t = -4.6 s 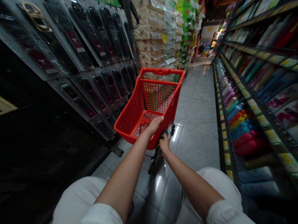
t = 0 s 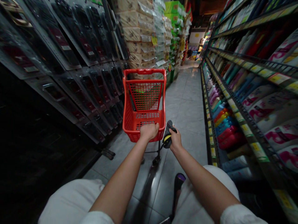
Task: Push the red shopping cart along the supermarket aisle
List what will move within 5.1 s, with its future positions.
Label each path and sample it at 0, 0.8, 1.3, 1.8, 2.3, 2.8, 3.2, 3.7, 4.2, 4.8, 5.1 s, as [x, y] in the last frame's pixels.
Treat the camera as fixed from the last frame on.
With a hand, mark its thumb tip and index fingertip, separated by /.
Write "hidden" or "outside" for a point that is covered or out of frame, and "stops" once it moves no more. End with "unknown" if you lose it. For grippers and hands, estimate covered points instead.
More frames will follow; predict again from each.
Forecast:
red shopping cart: [145, 106] [144, 105] [142, 105] [142, 104] [141, 105] [140, 104] [141, 104] [142, 104] [144, 105] [140, 107] [136, 107]
gray and yellow scrubber with strap: [169, 133] [162, 130] [161, 129] [158, 133] [155, 137] [158, 134] [159, 138] [162, 138] [173, 123] [169, 126] [174, 120]
left hand: [158, 124]/[154, 130] [154, 125]/[151, 128] [151, 123]/[146, 130] [151, 123]/[146, 130] [136, 130]/[131, 133] [142, 128]/[136, 131] [145, 127]/[140, 131] [145, 127]/[139, 131] [156, 130]/[150, 132] [160, 129]/[154, 132] [160, 131]/[155, 134]
right hand: [169, 127]/[170, 122] [161, 128]/[162, 123] [160, 132]/[163, 122] unknown

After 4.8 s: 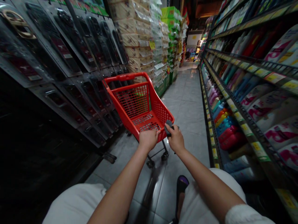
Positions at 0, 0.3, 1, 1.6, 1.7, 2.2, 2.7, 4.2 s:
red shopping cart: [140, 110] [136, 110] [135, 111] [135, 110] [134, 111] [134, 110] [136, 111] [133, 109]
gray and yellow scrubber with strap: [169, 128] [173, 122] [174, 127] [171, 128] [169, 130] [172, 131] [169, 137] [166, 138]
right hand: [171, 136]/[164, 124] [176, 129]/[169, 119] [173, 124]/[173, 116] [172, 126]/[172, 118] [169, 130]/[171, 121] [171, 129]/[176, 121] [169, 133]/[168, 126] [164, 134]/[167, 126]

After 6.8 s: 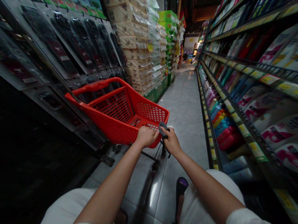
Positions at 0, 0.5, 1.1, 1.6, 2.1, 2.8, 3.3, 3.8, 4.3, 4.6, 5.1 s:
gray and yellow scrubber with strap: [163, 131] [167, 127] [171, 129] [172, 127] [177, 126] [174, 133] [168, 142] [174, 135] [168, 140] [172, 129] [172, 130]
left hand: [160, 131]/[154, 136] [163, 134]/[157, 139] [167, 136]/[161, 140] [155, 131]/[151, 135] [157, 132]/[151, 136] [161, 133]/[153, 134] [159, 130]/[151, 132] [155, 134]/[147, 136] [154, 139]/[146, 141] [155, 140]/[146, 140] [155, 137]/[147, 138]
right hand: [166, 136]/[160, 126] [170, 132]/[164, 125] [172, 132]/[166, 126] [174, 133]/[168, 124] [177, 127]/[176, 117] [172, 130]/[171, 121] [167, 141]/[165, 130] [172, 133]/[175, 124] [167, 137]/[166, 129] [171, 129]/[172, 121] [171, 132]/[172, 121]

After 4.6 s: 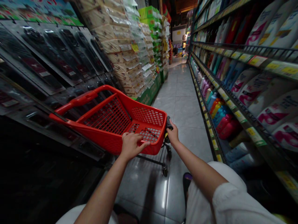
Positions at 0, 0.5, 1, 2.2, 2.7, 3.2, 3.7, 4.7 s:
gray and yellow scrubber with strap: [168, 128] [168, 129] [168, 129] [169, 134] [167, 131] [168, 130] [165, 133] [164, 132]
left hand: [150, 143]/[142, 144] [150, 140]/[143, 142] [154, 135]/[146, 138] [159, 131]/[152, 133] [159, 130]/[152, 132] [157, 133]/[150, 135] [154, 131]/[149, 133] [149, 136]/[146, 136]
right hand: [167, 128]/[167, 120] [167, 131]/[167, 120] [166, 131]/[167, 120] [167, 135]/[167, 124] [167, 133]/[168, 122] [166, 130]/[168, 120] [164, 136]/[165, 124] [168, 139]/[160, 126]

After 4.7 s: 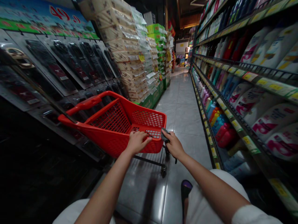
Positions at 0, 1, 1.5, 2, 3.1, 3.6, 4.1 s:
red shopping cart: [119, 124] [119, 128] [116, 132] stops
gray and yellow scrubber with strap: [165, 136] [168, 132] [170, 129] [164, 132] [168, 138] [173, 132] [167, 137]
left hand: [150, 138]/[148, 138] [148, 131]/[144, 135] [150, 132]/[147, 135] [150, 131]/[147, 134] [151, 132]/[149, 135] [152, 133]/[149, 136] [153, 130]/[150, 133]
right hand: [168, 143]/[161, 130] [171, 138]/[165, 128] [171, 135]/[168, 125] [169, 138]/[163, 126] [168, 136]/[167, 130] [169, 126]/[167, 123] [167, 135]/[166, 128]

